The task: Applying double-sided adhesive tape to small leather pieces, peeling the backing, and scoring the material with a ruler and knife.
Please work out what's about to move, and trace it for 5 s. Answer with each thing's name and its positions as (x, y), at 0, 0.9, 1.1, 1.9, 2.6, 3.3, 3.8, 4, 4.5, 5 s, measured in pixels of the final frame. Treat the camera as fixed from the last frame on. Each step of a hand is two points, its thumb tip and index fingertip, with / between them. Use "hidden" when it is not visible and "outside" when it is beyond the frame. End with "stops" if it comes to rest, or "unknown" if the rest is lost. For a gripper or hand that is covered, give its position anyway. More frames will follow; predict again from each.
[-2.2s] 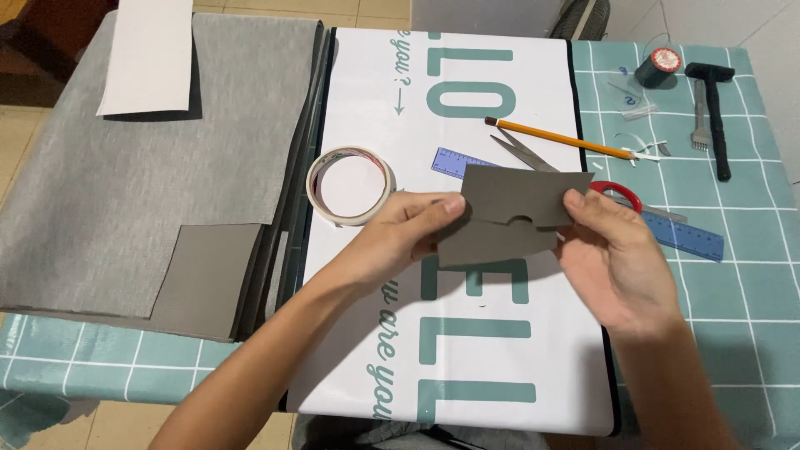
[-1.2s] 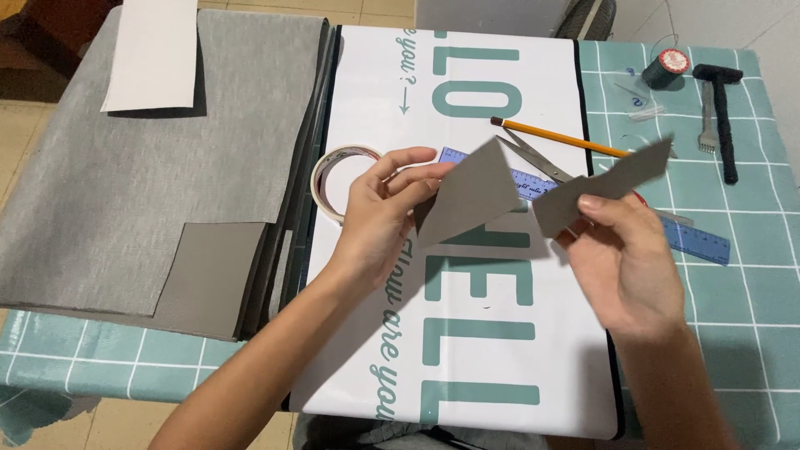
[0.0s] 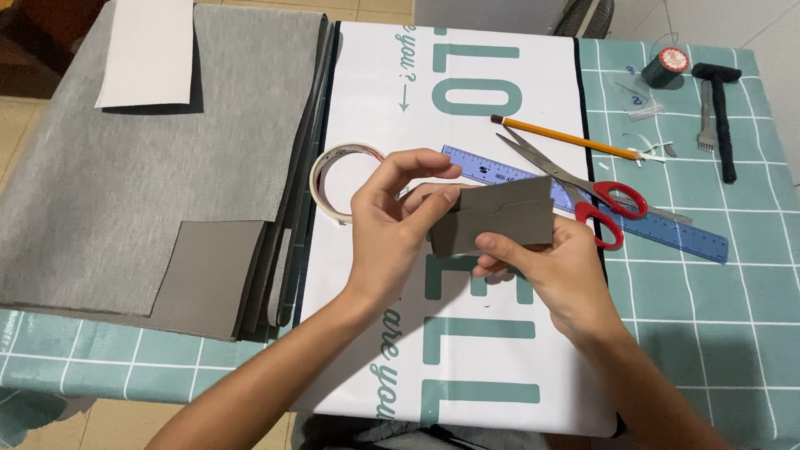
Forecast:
small grey leather piece with thumb notch: (492, 229) (501, 202) (504, 204) (503, 206) (501, 206) (507, 211) (477, 228) (471, 242) (543, 229) (554, 246)
small plain rectangular grey leather piece: (498, 198) (504, 177) (505, 177) (504, 179) (502, 178) (491, 186) (474, 191) (433, 179) (447, 186) (462, 191)
left hand: (452, 189)/(444, 157) (465, 202)/(464, 171) (469, 212)/(468, 162) (462, 200)/(467, 173) (461, 200)/(466, 173) (462, 187)/(461, 179) (421, 158)/(433, 151) (389, 136)/(404, 146) (440, 173)/(444, 153) (440, 174)/(452, 163)
right hand: (477, 241)/(484, 241) (536, 208)/(553, 207) (545, 201)/(551, 208) (546, 198)/(545, 213) (545, 199)/(543, 214) (522, 217)/(535, 216) (497, 234)/(516, 211) (474, 247)/(488, 213) (554, 221)/(555, 197) (552, 200)/(552, 187)

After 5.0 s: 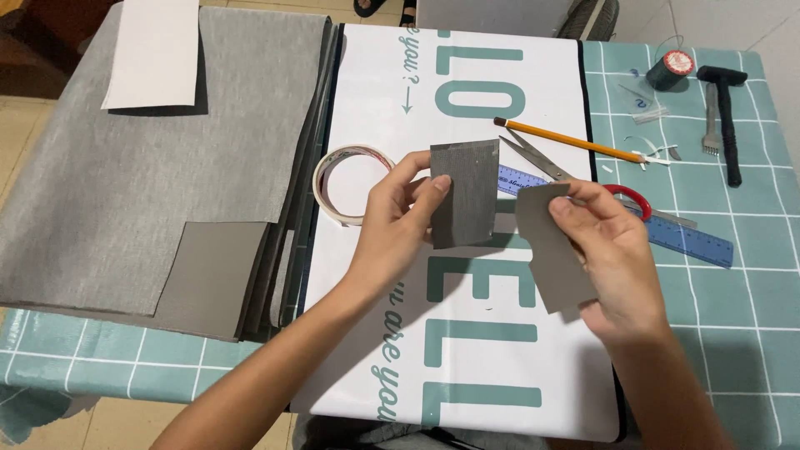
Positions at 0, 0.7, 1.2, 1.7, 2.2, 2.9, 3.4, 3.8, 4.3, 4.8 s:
small grey leather piece with thumb notch: (558, 249) (524, 226) (514, 221) (509, 226) (506, 226) stops
small plain rectangular grey leather piece: (465, 194) (477, 205) (482, 215) (479, 222) (476, 224) (474, 228) stops
left hand: (443, 177)/(456, 165) (458, 193)/(473, 181) (465, 198)/(483, 194) (469, 206)/(488, 173) (468, 206)/(491, 169) (465, 207)/(493, 176) (465, 209)/(492, 178) (466, 212)/(492, 179) (473, 204)/(493, 179) (476, 209)/(496, 183)
right hand: (556, 203)/(556, 189) (548, 213)/(555, 200) (538, 211)/(544, 200) (532, 208)/(536, 203) (528, 207)/(529, 204) (531, 211)/(526, 210) (533, 211)/(530, 205) (532, 212)/(530, 205) (531, 212)/(533, 206) (527, 209)/(540, 187)

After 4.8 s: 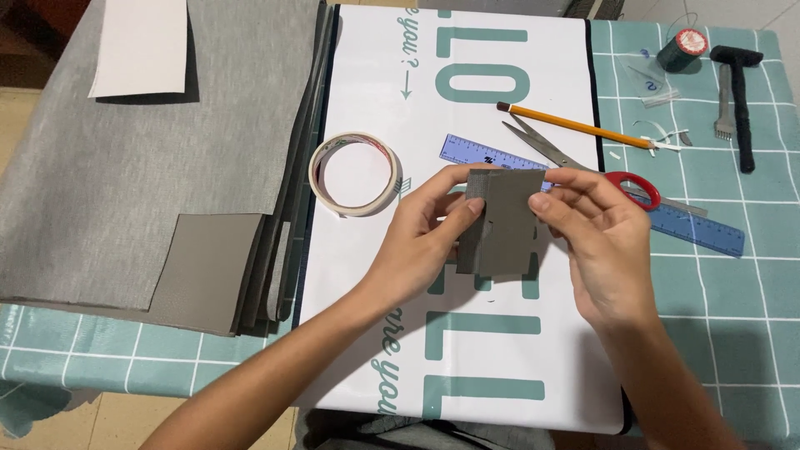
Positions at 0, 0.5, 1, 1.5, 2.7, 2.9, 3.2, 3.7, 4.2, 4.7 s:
small grey leather piece with thumb notch: (510, 222) (520, 230) (525, 232) (607, 198) (533, 235) stops
small plain rectangular grey leather piece: (478, 222) (487, 233) (499, 214) (480, 199) (497, 244) (495, 246) stops
left hand: (477, 200)/(499, 171) (483, 213)/(502, 183) (479, 205)/(498, 196) (450, 180)/(454, 199) (487, 214)/(506, 194) (486, 213)/(509, 191) stops
right hand: (531, 198)/(545, 176) (529, 195)/(541, 183) (513, 209)/(528, 207) (628, 177)/(585, 156) (544, 202)/(547, 199) (540, 205)/(546, 199) (537, 204)/(540, 201) (538, 203)/(541, 200) (535, 204)/(543, 202) (536, 201)/(544, 206)

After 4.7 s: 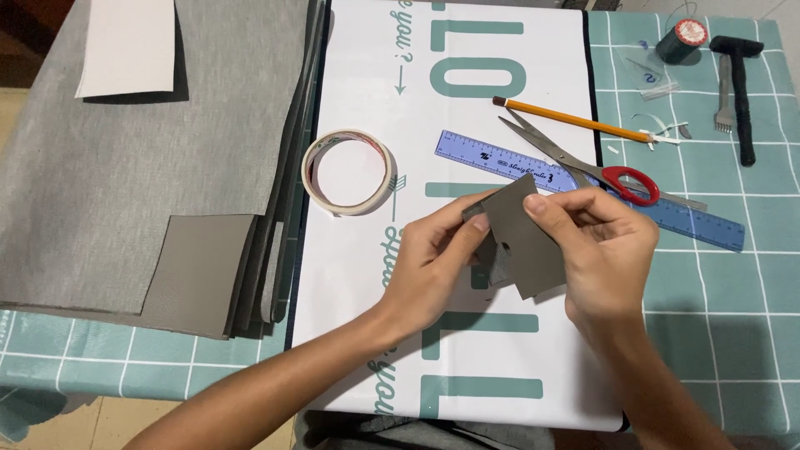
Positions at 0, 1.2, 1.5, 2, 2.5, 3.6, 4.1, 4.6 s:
small grey leather piece with thumb notch: (525, 235) (517, 238) (516, 238) (521, 246) (517, 246) (509, 247) (514, 263) (509, 256)
small plain rectangular grey leather piece: (492, 251) (486, 249) (486, 249) (489, 257) (486, 257) (478, 254) stops
left hand: (482, 216)/(510, 193) (493, 218)/(508, 232) (493, 221)/(517, 211) (501, 228)/(520, 213) (498, 224)/(520, 226) (491, 212)/(500, 210) (497, 215)/(508, 221) (500, 221)/(508, 215)
right hand: (533, 199)/(542, 204) (529, 203)/(538, 182) (530, 206)/(539, 192) (534, 202)/(535, 194) (536, 203)/(535, 195) (527, 212)/(531, 177) (552, 211)/(539, 192) (539, 214)/(535, 192)

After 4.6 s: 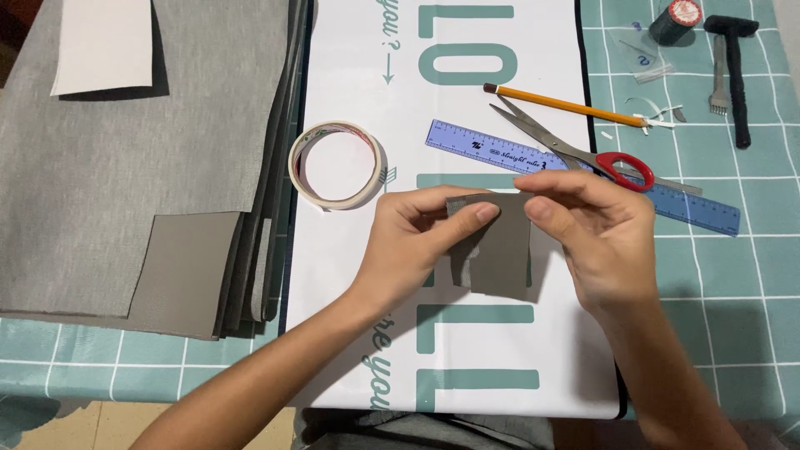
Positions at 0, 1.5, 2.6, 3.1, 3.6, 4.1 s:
small grey leather piece with thumb notch: (500, 246) (496, 242) (491, 197) (493, 198) (485, 203) (480, 207)
small plain rectangular grey leather piece: (468, 250) (464, 245) (473, 225) (475, 225) (475, 233) (474, 236)
left hand: (490, 211)/(498, 204) (483, 200)/(486, 186) (470, 186)/(460, 187) (471, 188)/(466, 173) (469, 191)/(466, 181) (466, 186)/(465, 188)
right hand: (531, 202)/(526, 180) (523, 200)/(526, 185) (496, 220)/(508, 166) (500, 224)/(518, 157) (509, 219)/(519, 183) (507, 218)/(514, 186)

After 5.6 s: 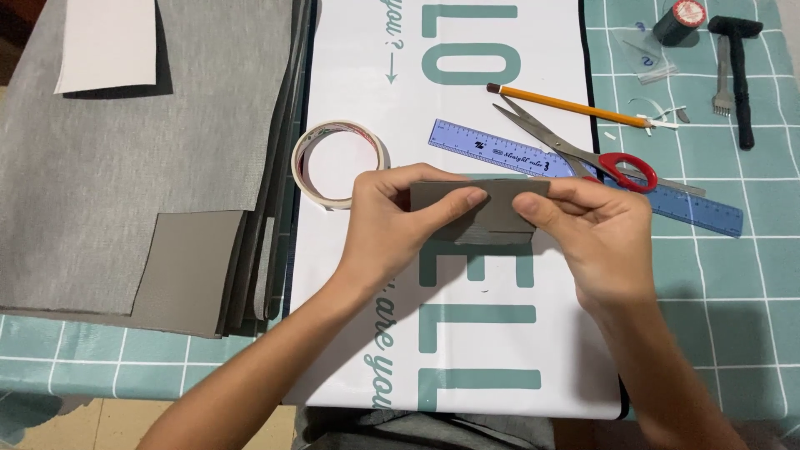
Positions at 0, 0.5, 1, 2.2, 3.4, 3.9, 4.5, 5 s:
small grey leather piece with thumb notch: (481, 207) (502, 193) (497, 191) (470, 207) (485, 216) (476, 230) (472, 231) (465, 229)
small plain rectangular grey leather piece: (475, 234) (494, 220) (489, 217) (457, 232) (479, 223) (475, 206) (474, 209) (455, 206)
left hand: (481, 194)/(478, 188) (463, 177)/(466, 187) (452, 164)/(460, 155) (466, 173)/(463, 179) (458, 176)/(466, 195) (441, 227)/(453, 156) (395, 239)/(405, 224) (407, 270)/(423, 256)
right hand: (520, 202)/(528, 189) (555, 181)/(549, 165) (555, 181)/(547, 163) (496, 237)/(500, 194) (543, 217)/(520, 250) (504, 230)/(517, 196) (515, 256)/(510, 235) (451, 242)/(450, 208)

